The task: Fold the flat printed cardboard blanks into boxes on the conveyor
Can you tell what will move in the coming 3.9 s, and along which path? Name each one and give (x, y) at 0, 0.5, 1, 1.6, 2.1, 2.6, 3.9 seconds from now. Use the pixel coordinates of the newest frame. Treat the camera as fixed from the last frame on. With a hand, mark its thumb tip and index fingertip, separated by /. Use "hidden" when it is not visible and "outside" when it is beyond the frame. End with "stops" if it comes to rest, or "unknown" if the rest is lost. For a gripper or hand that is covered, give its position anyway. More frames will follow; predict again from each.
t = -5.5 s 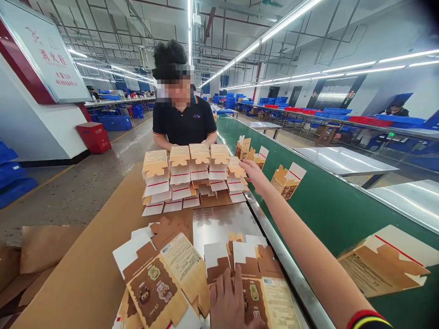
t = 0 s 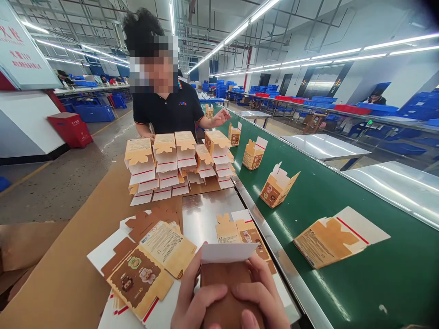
brown and tan printed cardboard box: (228, 288) (202, 266) (218, 144) (209, 145) (209, 145) (209, 145) hidden
brown and tan printed cardboard box: (244, 238) (244, 238) (244, 238) (244, 263) (267, 291) (277, 255) (246, 272)
right hand: (247, 305)/(233, 305) (233, 299)/(229, 247) (222, 134)/(220, 139) (250, 286)/(247, 255) (274, 296)/(268, 262) (289, 269)/(283, 263) (244, 247)/(244, 237)

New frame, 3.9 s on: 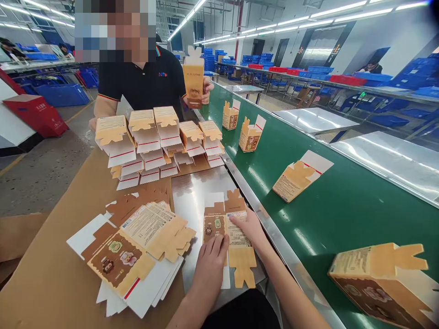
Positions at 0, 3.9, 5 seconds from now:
brown and tan printed cardboard box: (228, 235) (221, 254) (218, 248)
right hand: (230, 216)/(231, 208) (238, 269)/(231, 243) (243, 293)/(240, 209)

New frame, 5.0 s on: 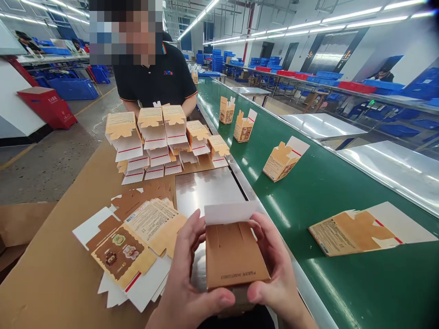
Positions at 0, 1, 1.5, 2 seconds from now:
brown and tan printed cardboard box: (233, 254) (233, 267) (240, 268) (234, 267)
left hand: (225, 294)/(199, 218) (224, 256)/(226, 240) (227, 240)/(222, 209) (234, 251)/(219, 212)
right hand: (254, 300)/(249, 214) (246, 277)/(240, 235) unknown

